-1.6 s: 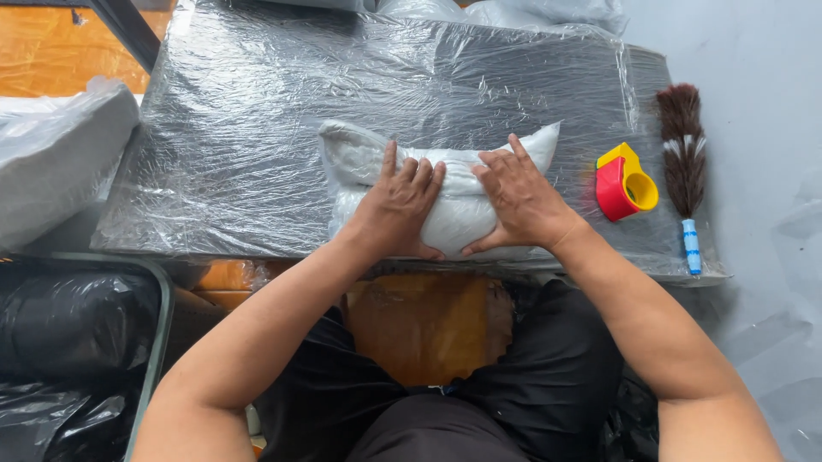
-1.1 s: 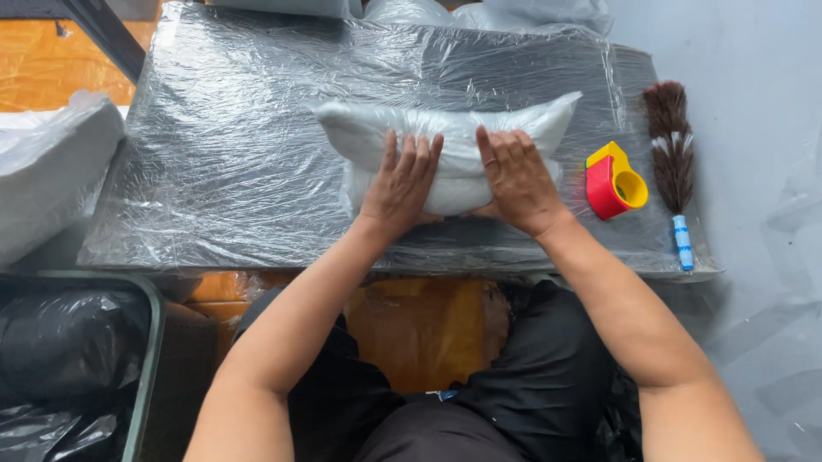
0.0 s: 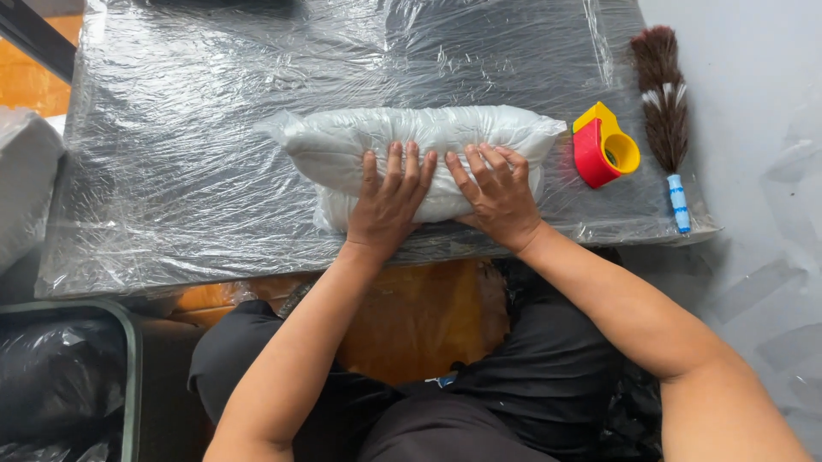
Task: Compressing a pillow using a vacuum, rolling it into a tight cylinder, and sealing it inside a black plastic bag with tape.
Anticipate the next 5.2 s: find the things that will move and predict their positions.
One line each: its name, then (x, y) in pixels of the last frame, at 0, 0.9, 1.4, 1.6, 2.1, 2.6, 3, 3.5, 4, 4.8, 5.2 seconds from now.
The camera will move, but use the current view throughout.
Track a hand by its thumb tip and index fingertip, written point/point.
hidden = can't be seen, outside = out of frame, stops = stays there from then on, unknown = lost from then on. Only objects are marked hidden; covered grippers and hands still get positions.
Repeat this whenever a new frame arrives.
white pillow wrapped in clear plastic: (424, 163) (419, 162) (420, 162) (419, 169) (424, 175) (408, 178) (413, 177) stops
red and yellow tape dispenser: (604, 148) (594, 138) (628, 119) (667, 72) (595, 86) (443, 140) (437, 152) (441, 153) (443, 155) (436, 171) (436, 206)
left hand: (419, 191)/(434, 151) (413, 189)/(431, 164) (408, 188)/(429, 165) (409, 194)/(428, 168) (414, 197)/(434, 172) (413, 195)/(429, 171) (416, 198)/(425, 169) (415, 197)/(421, 169) (417, 197)/(423, 168) (411, 200)/(414, 165) (409, 191)/(411, 158)
right hand: (450, 198)/(446, 155) (594, 140)/(622, 132) (666, 100)/(653, 102) (736, 56)/(709, 54) (672, 42)/(637, 49) (465, 101)/(453, 108) (447, 124)/(438, 136) (449, 127)/(448, 136) (453, 134)/(452, 142) (450, 185)/(456, 179) (439, 229)/(446, 220)

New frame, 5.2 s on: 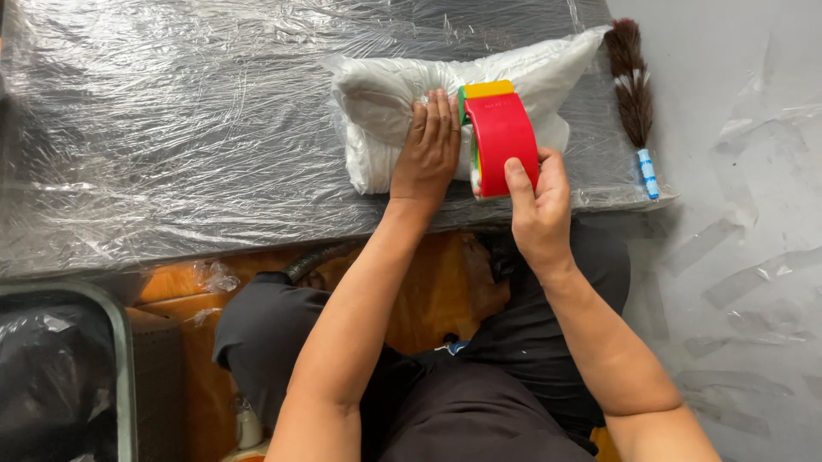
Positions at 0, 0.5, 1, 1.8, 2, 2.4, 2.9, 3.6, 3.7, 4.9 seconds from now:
white pillow wrapped in clear plastic: (456, 122) (471, 120) (475, 123) (487, 145) (489, 145) (487, 148) (484, 151) (484, 147) (482, 144) (464, 135)
red and yellow tape dispenser: (498, 139) (513, 222) (517, 276) (498, 268) (498, 267) (497, 269) (501, 262) (469, 286) (471, 300) (445, 243)
left hand: (448, 131)/(453, 97) (452, 133)/(455, 90) (460, 129)/(464, 86) (467, 155)/(488, 120) (470, 163)/(488, 121) (504, 225)/(485, 124) (490, 210)/(490, 137) (480, 208)/(490, 128) (478, 205)/(485, 119) (514, 186)/(520, 77)
right hand: (508, 159)/(509, 153) (525, 267)/(529, 245) (532, 317)/(527, 295) (509, 295)/(501, 279) (509, 290)/(501, 277) (507, 288)/(497, 277) (512, 271)/(499, 270) (482, 264)/(472, 275) (484, 279)/(476, 287) (456, 207)/(447, 226)

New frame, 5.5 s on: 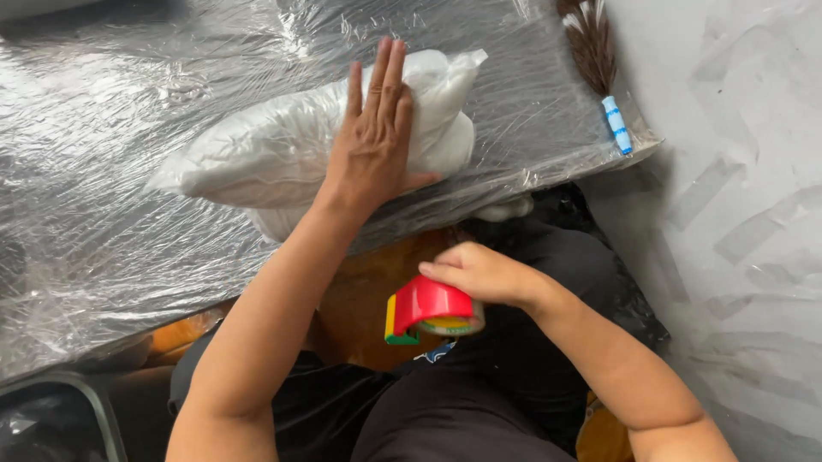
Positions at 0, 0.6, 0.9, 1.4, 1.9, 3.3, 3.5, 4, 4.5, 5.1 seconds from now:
white pillow wrapped in clear plastic: (334, 148) (342, 166) (337, 160) (341, 161) (342, 160) (344, 156) (344, 156) (349, 146) (342, 144) (336, 153)
red and yellow tape dispenser: (433, 309) (540, 304) (589, 206) (506, 97) (495, 108) (463, 118) (463, 134) (497, 219) (501, 276) (498, 291)
left hand: (437, 174)/(404, 88) (441, 180)/(485, 142) (442, 178)/(469, 140) (446, 174)/(474, 140) (449, 174)/(479, 146) (444, 179)/(416, 100) (445, 160)/(413, 100) (449, 166)/(405, 81) (447, 153)/(398, 70) (418, 188)/(403, 77)
right hand: (428, 270)/(449, 296) (586, 277)/(572, 303) (674, 198)/(623, 197) (548, 62)/(522, 76) (524, 70)/(501, 85) (480, 127)/(472, 126) (482, 150)/(476, 144) (516, 257)/(512, 236) (518, 306)/(509, 286) (516, 323)/(506, 302)

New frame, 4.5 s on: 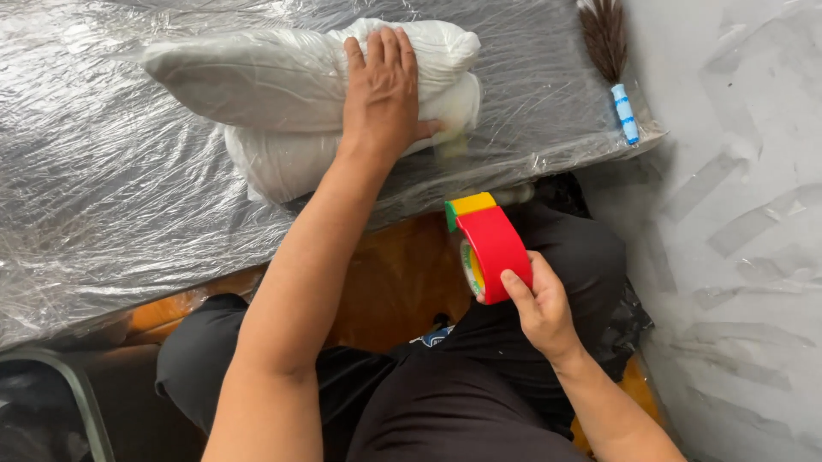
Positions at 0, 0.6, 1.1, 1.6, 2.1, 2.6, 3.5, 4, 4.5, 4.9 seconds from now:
white pillow wrapped in clear plastic: (331, 105) (326, 112) (365, 175) (369, 209) (372, 216) (380, 194) (368, 186) (356, 131) (352, 111) (363, 91)
red and yellow tape dispenser: (491, 249) (488, 262) (495, 286) (492, 298) (492, 296) (471, 300) (451, 262) (477, 256) (524, 212) (583, 166)
left hand: (440, 123)/(395, 28) (409, 157)/(401, 33) (458, 242)/(442, 105) (457, 211)/(472, 156) (462, 249)/(478, 175) (473, 232)/(469, 135) (343, 289)/(251, 160) (316, 182)/(218, 109) (333, 156)/(207, 69) (369, 160)/(292, 40)
right hand: (506, 279)/(498, 260) (504, 294)/(495, 274) (512, 314)/(503, 296) (504, 313)/(494, 302) (498, 287)/(490, 289) (482, 283)/(473, 285) (455, 226)/(446, 225) (495, 212)/(495, 242) (575, 168)/(568, 200) (625, 157)/(615, 158)

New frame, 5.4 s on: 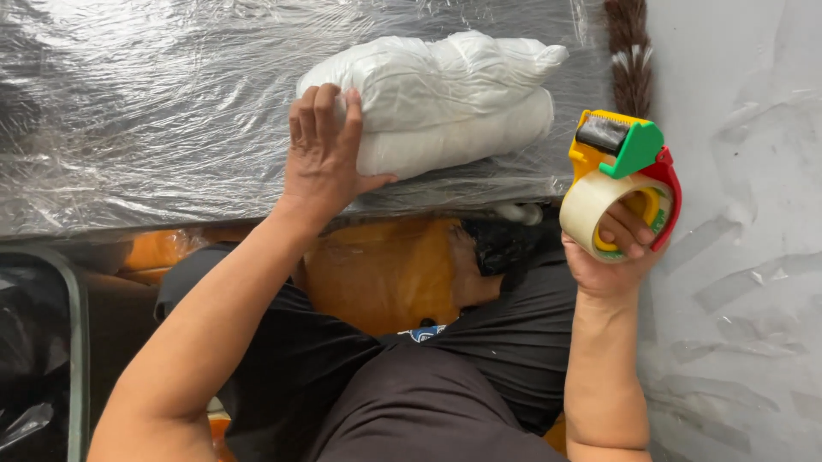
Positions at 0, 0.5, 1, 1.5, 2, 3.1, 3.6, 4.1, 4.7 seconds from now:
white pillow wrapped in clear plastic: (430, 105) (434, 105) (429, 114) (429, 114) (435, 106) (444, 108) (449, 130) (459, 136) (458, 135)
red and yellow tape dispenser: (618, 187) (518, 146) (389, 127) (397, 129) (395, 147) (453, 264) (440, 277) (432, 269) (428, 262)
left hand: (393, 177)/(356, 89) (420, 187)/(388, 128) (381, 168)/(389, 143) (415, 185)/(365, 127) (421, 159)/(372, 108) (405, 178)/(368, 98) (395, 222)/(378, 140) (425, 215)/(389, 159) (423, 206)/(388, 158)
right hand: (663, 184)/(649, 183) (644, 119)/(567, 117) (447, 98)/(440, 92) (432, 106)/(437, 109) (432, 147)/(435, 141) (468, 293)/(463, 277) (450, 301)/(446, 289) (439, 285)/(435, 278) (422, 256)/(421, 267)

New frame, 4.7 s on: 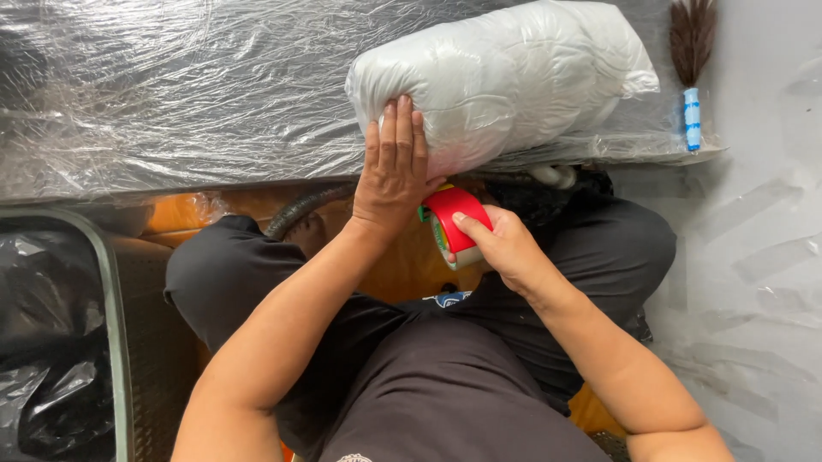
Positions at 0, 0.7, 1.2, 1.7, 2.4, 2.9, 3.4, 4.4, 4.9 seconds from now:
white pillow wrapped in clear plastic: (495, 87) (501, 84) (492, 44) (498, 39) (498, 35) (498, 39) (496, 47) (464, 37) (446, 40)
red and yellow tape dispenser: (456, 225) (439, 268) (485, 241) (691, 113) (656, 51) (686, 63) stops
left hand: (450, 165)/(417, 111) (447, 163)/(420, 97) (442, 139)/(382, 20) (424, 128)/outside (412, 128)/outside (415, 127)/(409, 2) (406, 124)/outside (403, 112)/outside (351, 28)/(333, 27)
right hand: (448, 218)/(446, 229) (440, 243)/(437, 255) (505, 222)/(493, 234) (699, 123)/(699, 121) (635, 76)/(670, 61) (620, 1)/outside (571, 59)/outside (696, 226)/(717, 217) (585, 319)/(614, 324)

